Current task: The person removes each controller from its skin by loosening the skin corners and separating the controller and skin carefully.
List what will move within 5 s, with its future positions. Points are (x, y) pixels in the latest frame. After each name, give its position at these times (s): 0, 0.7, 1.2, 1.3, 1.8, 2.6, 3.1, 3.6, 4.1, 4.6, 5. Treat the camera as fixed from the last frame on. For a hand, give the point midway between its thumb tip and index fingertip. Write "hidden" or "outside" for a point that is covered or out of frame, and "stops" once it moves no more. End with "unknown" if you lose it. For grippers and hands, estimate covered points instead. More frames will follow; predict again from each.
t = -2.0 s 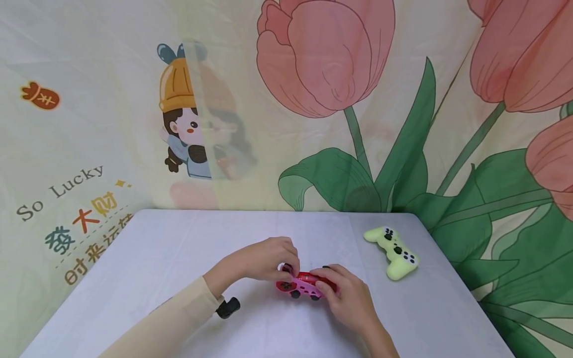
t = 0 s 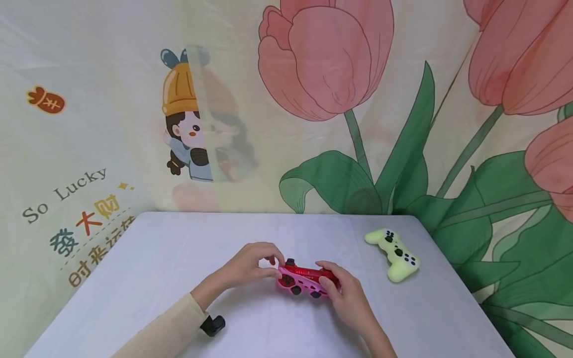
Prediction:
red game controller: (307, 274) (307, 273) (307, 272) (307, 273) (307, 275) (308, 274) (307, 273) (307, 270) (306, 269) (297, 264) (292, 262)
pink silicone controller skin: (304, 284) (305, 283) (305, 284) (304, 285) (305, 287) (305, 286) (306, 285) (307, 282) (305, 281) (296, 277) (292, 274)
left hand: (281, 273) (281, 271) (276, 277) (273, 280) (271, 285) (274, 286) (281, 274) (286, 272) (285, 270) (277, 266) (276, 264)
right hand: (315, 273) (316, 272) (317, 271) (316, 270) (316, 269) (317, 267) (322, 268) (322, 270) (320, 269) (310, 265) (306, 264)

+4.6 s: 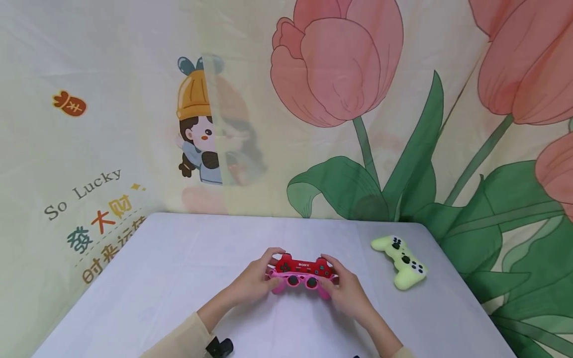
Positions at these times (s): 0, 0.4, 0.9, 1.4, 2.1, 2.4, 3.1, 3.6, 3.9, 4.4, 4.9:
red game controller: (304, 267) (299, 265) (298, 265) (296, 264) (297, 265) (297, 265) (297, 267) (297, 266) (297, 266) (296, 265) (288, 264)
pink silicone controller skin: (303, 280) (298, 277) (297, 277) (297, 276) (298, 277) (298, 278) (297, 281) (297, 280) (297, 279) (297, 278) (284, 277)
right hand: (317, 269) (313, 267) (312, 267) (304, 274) (305, 273) (306, 275) (306, 288) (306, 287) (306, 285) (303, 281) (291, 276)

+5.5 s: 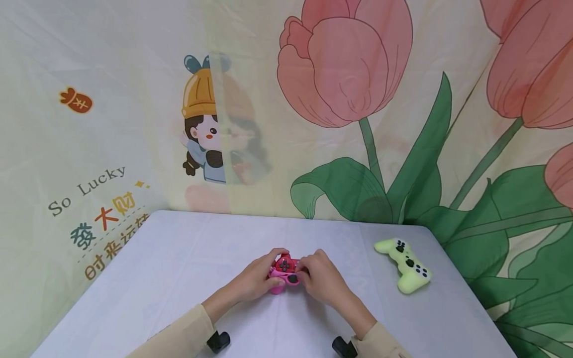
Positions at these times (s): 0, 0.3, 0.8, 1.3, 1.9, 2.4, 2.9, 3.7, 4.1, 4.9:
red game controller: (291, 265) (290, 264) (291, 265) (292, 266) (294, 267) (296, 267) (298, 267) (302, 269) (300, 272) (298, 273)
pink silicone controller skin: (287, 279) (287, 279) (286, 279) (287, 281) (287, 282) (289, 285) (295, 282) (302, 283) (300, 285) (297, 286)
left hand: (285, 268) (285, 268) (285, 269) (285, 270) (285, 269) (284, 269) (284, 267) (284, 266) (282, 269) (274, 276)
right hand: (295, 278) (296, 278) (298, 279) (298, 283) (296, 289) (294, 292) (298, 284) (317, 274) (317, 274) (318, 278)

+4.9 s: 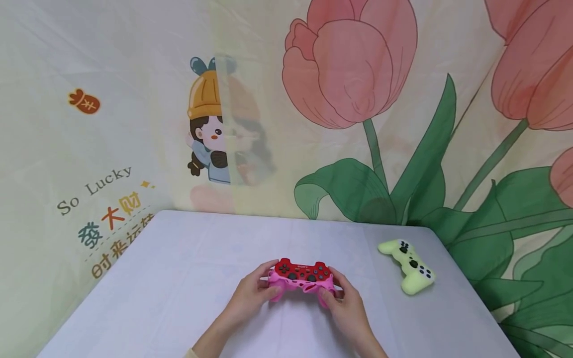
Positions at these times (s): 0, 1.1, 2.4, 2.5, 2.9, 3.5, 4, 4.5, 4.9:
red game controller: (302, 272) (298, 274) (298, 278) (299, 279) (301, 283) (301, 285) (300, 285) (299, 282) (297, 277)
pink silicone controller skin: (301, 285) (298, 286) (298, 290) (299, 291) (301, 296) (301, 298) (300, 299) (299, 293) (298, 287)
left hand: (279, 276) (274, 289) (273, 297) (274, 298) (274, 306) (275, 306) (275, 306) (274, 299) (274, 293)
right hand: (321, 278) (320, 284) (319, 296) (319, 297) (321, 305) (320, 304) (323, 305) (318, 295) (318, 289)

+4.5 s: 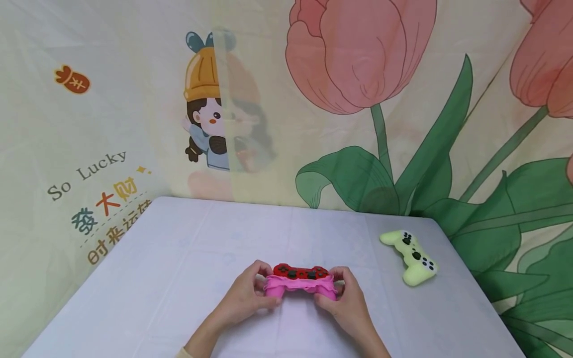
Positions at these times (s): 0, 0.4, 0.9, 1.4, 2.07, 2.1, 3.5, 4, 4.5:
right hand: (319, 287) (319, 281) (321, 288) (320, 299) (322, 300) (322, 300) (318, 293) (321, 293) (320, 298)

